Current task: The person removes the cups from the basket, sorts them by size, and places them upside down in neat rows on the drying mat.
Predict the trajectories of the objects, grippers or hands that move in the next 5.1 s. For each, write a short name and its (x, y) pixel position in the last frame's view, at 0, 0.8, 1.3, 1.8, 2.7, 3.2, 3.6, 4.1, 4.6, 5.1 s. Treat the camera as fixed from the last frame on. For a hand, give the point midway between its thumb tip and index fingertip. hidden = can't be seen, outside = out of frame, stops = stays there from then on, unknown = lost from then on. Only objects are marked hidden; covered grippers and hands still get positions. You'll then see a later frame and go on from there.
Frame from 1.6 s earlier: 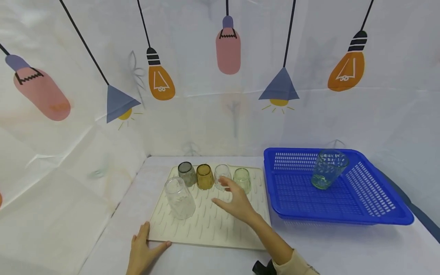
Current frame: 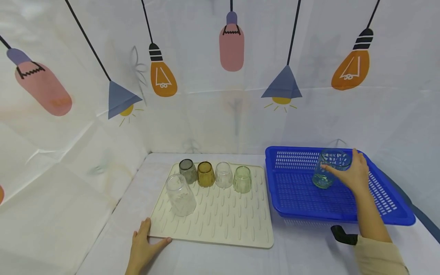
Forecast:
tall green glass: (330, 168) (328, 169) (322, 170) (310, 176) (264, 195) (257, 201) (252, 205) (251, 211) (249, 215) (236, 193)
left hand: (156, 233) (156, 234) (154, 221) (187, 203) (248, 189) (257, 191) (252, 195) (252, 200) (250, 202) (223, 185)
right hand: (345, 157) (341, 159) (335, 160) (320, 163) (267, 183) (261, 187) (258, 190) (254, 194) (252, 197) (259, 200)

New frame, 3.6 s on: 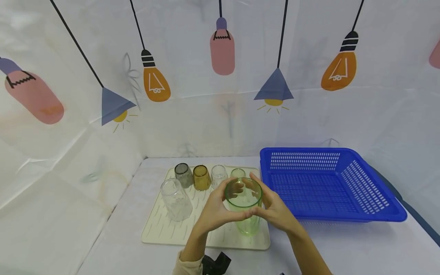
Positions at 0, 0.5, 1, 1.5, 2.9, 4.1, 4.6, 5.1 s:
tall green glass: (245, 206) (245, 212) (243, 216) (230, 195) (245, 193) (216, 196) (206, 199) (201, 199)
left hand: (246, 196) (247, 201) (244, 204) (218, 187) (189, 223) (154, 241) (153, 240) unknown
right hand: (252, 191) (248, 195) (247, 198) (253, 201) (262, 191) (221, 190) (205, 191) (196, 191)

